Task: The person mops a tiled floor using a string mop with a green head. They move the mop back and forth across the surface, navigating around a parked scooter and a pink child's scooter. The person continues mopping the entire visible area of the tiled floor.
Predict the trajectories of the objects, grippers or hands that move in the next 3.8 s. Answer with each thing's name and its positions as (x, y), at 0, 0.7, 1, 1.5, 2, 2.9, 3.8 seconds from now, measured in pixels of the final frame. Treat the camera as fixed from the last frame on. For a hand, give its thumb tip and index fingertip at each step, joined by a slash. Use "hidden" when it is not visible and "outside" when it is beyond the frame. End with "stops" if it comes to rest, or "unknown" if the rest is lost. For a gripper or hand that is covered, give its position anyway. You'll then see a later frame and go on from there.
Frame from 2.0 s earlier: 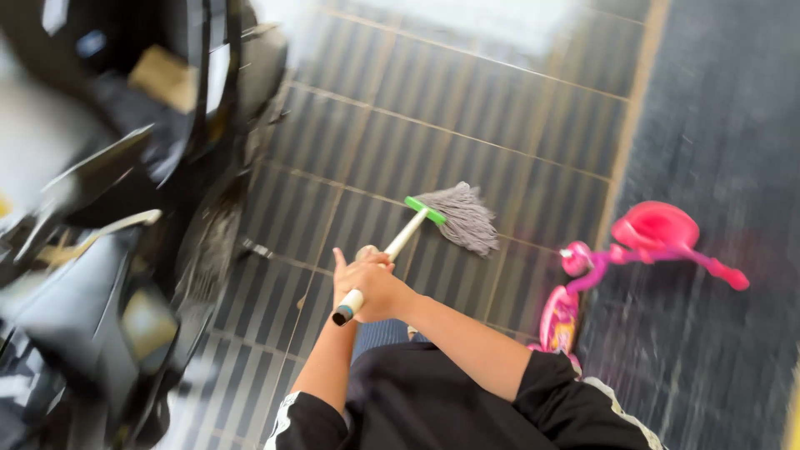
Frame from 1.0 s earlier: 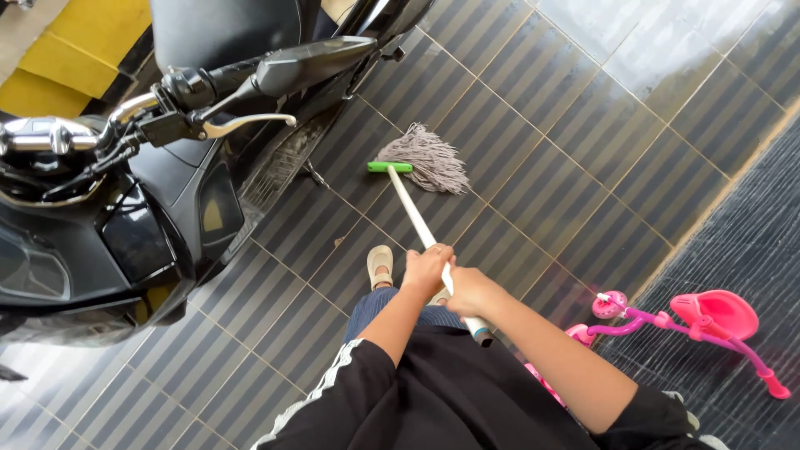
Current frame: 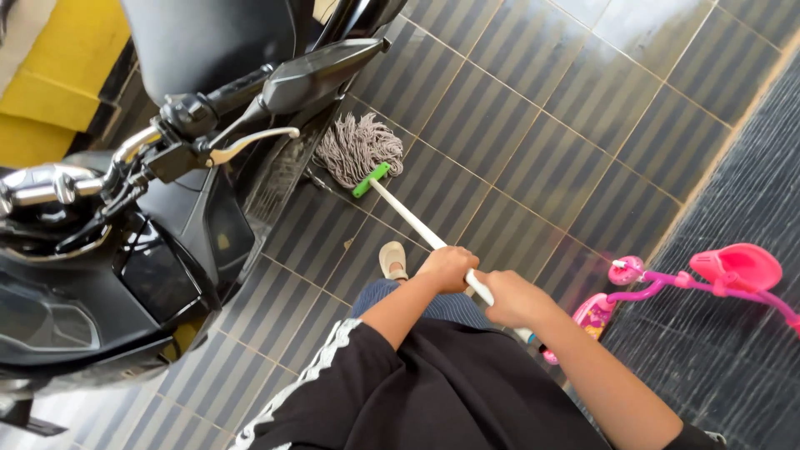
string mop with green head and white handle: (378, 188) (332, 146) (390, 166) (595, 276) (658, 354) (454, 268) (654, 391)
left hand: (461, 279)/(469, 271) (365, 225)/(351, 202) (418, 249)/(412, 242) (549, 341)/(554, 338) (586, 373)/(575, 370) (426, 338)/(444, 327) (582, 410)/(578, 404)
right hand: (492, 311)/(475, 275) (344, 267)/(348, 253) (381, 275)/(397, 284) (549, 345)/(545, 359) (587, 382)/(590, 390) (414, 359)/(426, 366) (585, 413)/(581, 435)

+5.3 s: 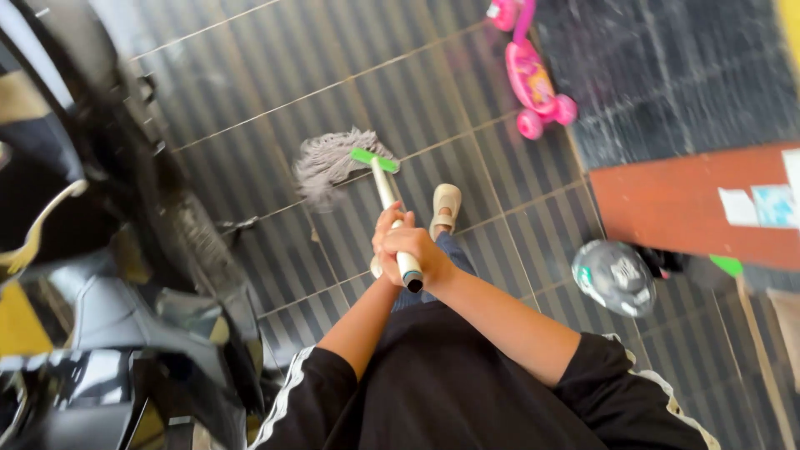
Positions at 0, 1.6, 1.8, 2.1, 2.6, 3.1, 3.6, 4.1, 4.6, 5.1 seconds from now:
string mop with green head and white handle: (376, 167) (326, 237) (429, 195) (597, 179) (650, 200) (425, 246) (250, 412) (309, 394) (293, 421) outside
left hand: (400, 229)/(404, 217) (383, 293)/(376, 296) (457, 257)/(450, 261) (582, 234)/(573, 241) (589, 239)/(599, 249) (405, 334)/(416, 322) (335, 402)/(330, 405) (392, 369)/(392, 368) (368, 392)/(361, 384) outside
right hand: (372, 252)/(390, 262) (353, 332)/(360, 335) (417, 297)/(428, 305) (547, 250)/(551, 262) (571, 256)/(579, 263) (406, 383)/(401, 393) outside outside outside outside

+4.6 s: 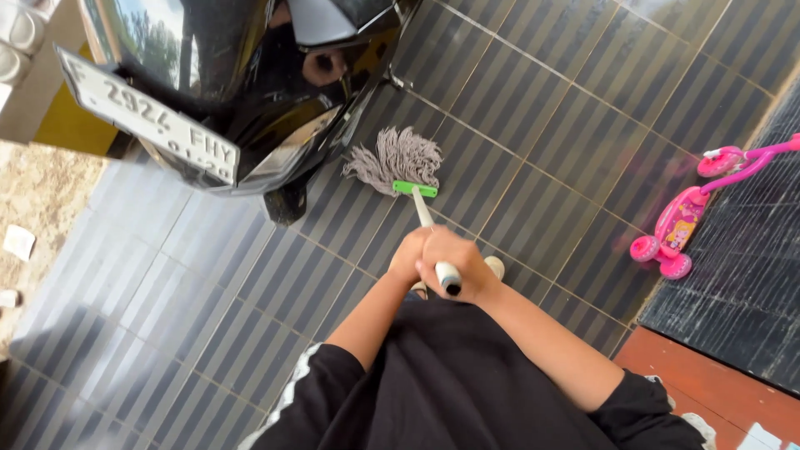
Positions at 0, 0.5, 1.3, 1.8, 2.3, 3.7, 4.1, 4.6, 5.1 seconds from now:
string mop with green head and white handle: (416, 194) (410, 201) (580, 231) (729, 361) (646, 287) (685, 368) (490, 271) (258, 269) (395, 320)
left hand: (444, 250)/(446, 239) (387, 226)/(380, 234) (592, 320)/(559, 318) (682, 401)/(661, 392) (610, 296)/(590, 314) (644, 371)/(624, 372) (423, 329)/(412, 353) (240, 384)/(242, 413) (336, 423)/(308, 436)
right hand: (415, 265)/(433, 274) (413, 287)/(389, 211) (502, 253)/(505, 271) (610, 336)/(611, 350) (534, 274)/(541, 275) (572, 339)/(581, 345) (407, 320)/(415, 318) (269, 351)/(271, 352) (320, 359)/(327, 366)

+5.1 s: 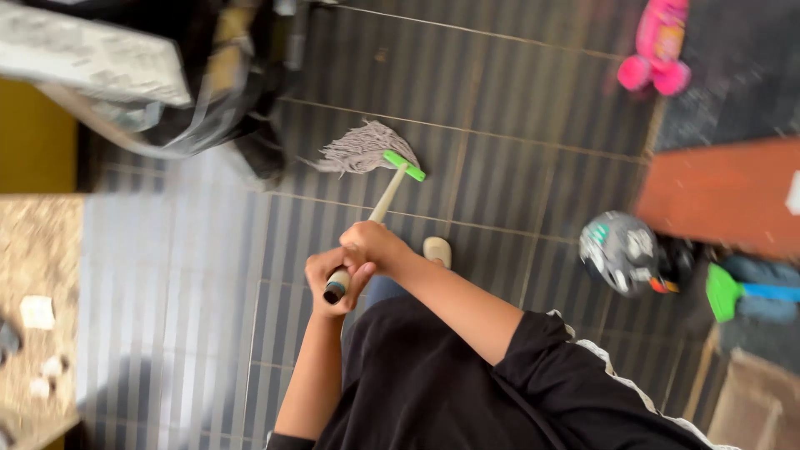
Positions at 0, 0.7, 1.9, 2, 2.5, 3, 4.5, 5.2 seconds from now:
string mop with green head and white handle: (400, 172) (607, 250) (475, 234) (516, 242) (542, 262) (256, 282) outside outside
left hand: (376, 263)/(354, 286) (560, 289)/(537, 297) (431, 280)/(420, 301) (478, 264)/(466, 280) (494, 273)/(483, 285) (193, 396)/(207, 414) outside outside
right hand: (347, 256)/(357, 261) (508, 271)/(520, 272) (406, 281)/(404, 274) (442, 264)/(442, 256) (469, 269)/(476, 269) (254, 362)/(254, 355) (36, 327)/(41, 321) outside

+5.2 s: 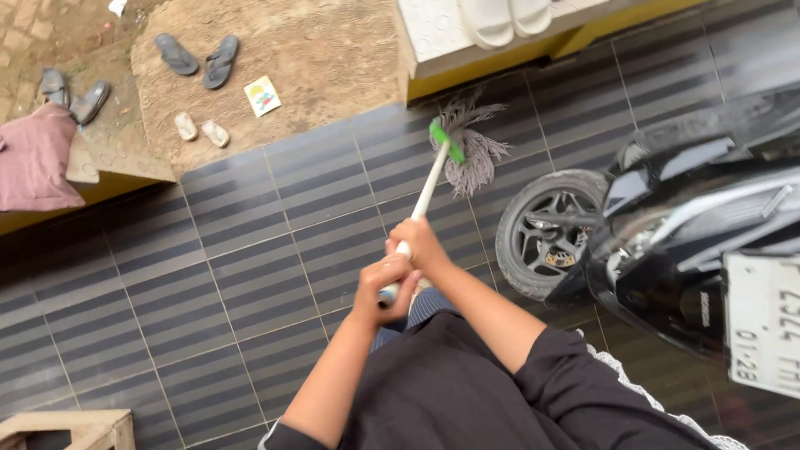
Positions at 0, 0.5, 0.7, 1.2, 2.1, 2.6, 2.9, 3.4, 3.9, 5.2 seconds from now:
string mop with green head and white handle: (444, 150) (288, 219) (302, 164) (254, 115) (88, 189) (305, 146) (324, 143) (127, 203) (159, 229) (17, 343)
left hand: (417, 268)/(403, 290) (242, 263)/(223, 285) (214, 242)/(203, 261) (177, 188)/(167, 209) (34, 272)/(46, 296) (246, 218)/(238, 230) (248, 226)/(232, 238) (34, 232)/(29, 257) (143, 276)/(146, 286) outside
right hand: (386, 243)/(397, 247) (268, 271)/(283, 273) (277, 247)/(283, 244) (223, 187)/(238, 196) (106, 285)/(118, 283) (287, 210)/(290, 217) (294, 218)/(300, 223) (123, 262)/(128, 256) (172, 258)/(175, 252) (60, 361)/(65, 360)

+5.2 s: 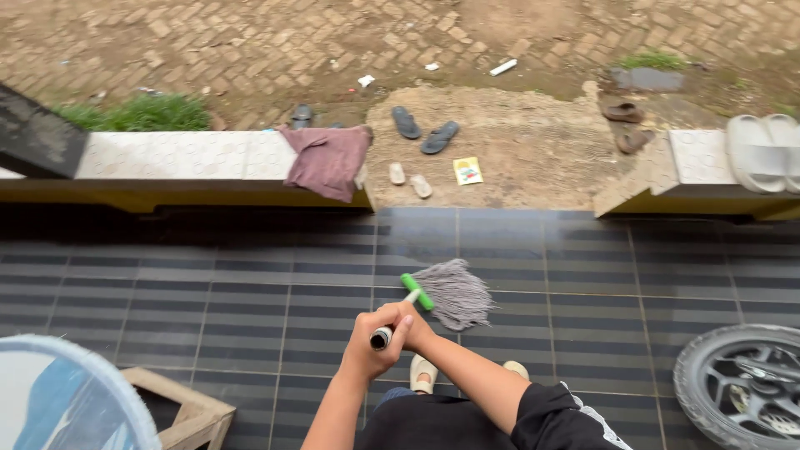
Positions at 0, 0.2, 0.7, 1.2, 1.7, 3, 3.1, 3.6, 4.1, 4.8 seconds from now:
string mop with green head and white handle: (415, 294) (383, 301) (504, 303) (642, 341) (522, 312) outside outside outside (475, 425) outside
left hand: (410, 320)/(391, 337) (405, 332)/(391, 346) (562, 361)/(554, 364) (642, 420)/(627, 417) (479, 378)/(483, 384) outside outside outside outside outside
right hand: (388, 326)/(393, 327) (393, 331)/(399, 331) (500, 361)/(510, 359) (577, 386)/(591, 386) (434, 358)/(434, 347) outside outside outside (414, 419)/(413, 429) outside

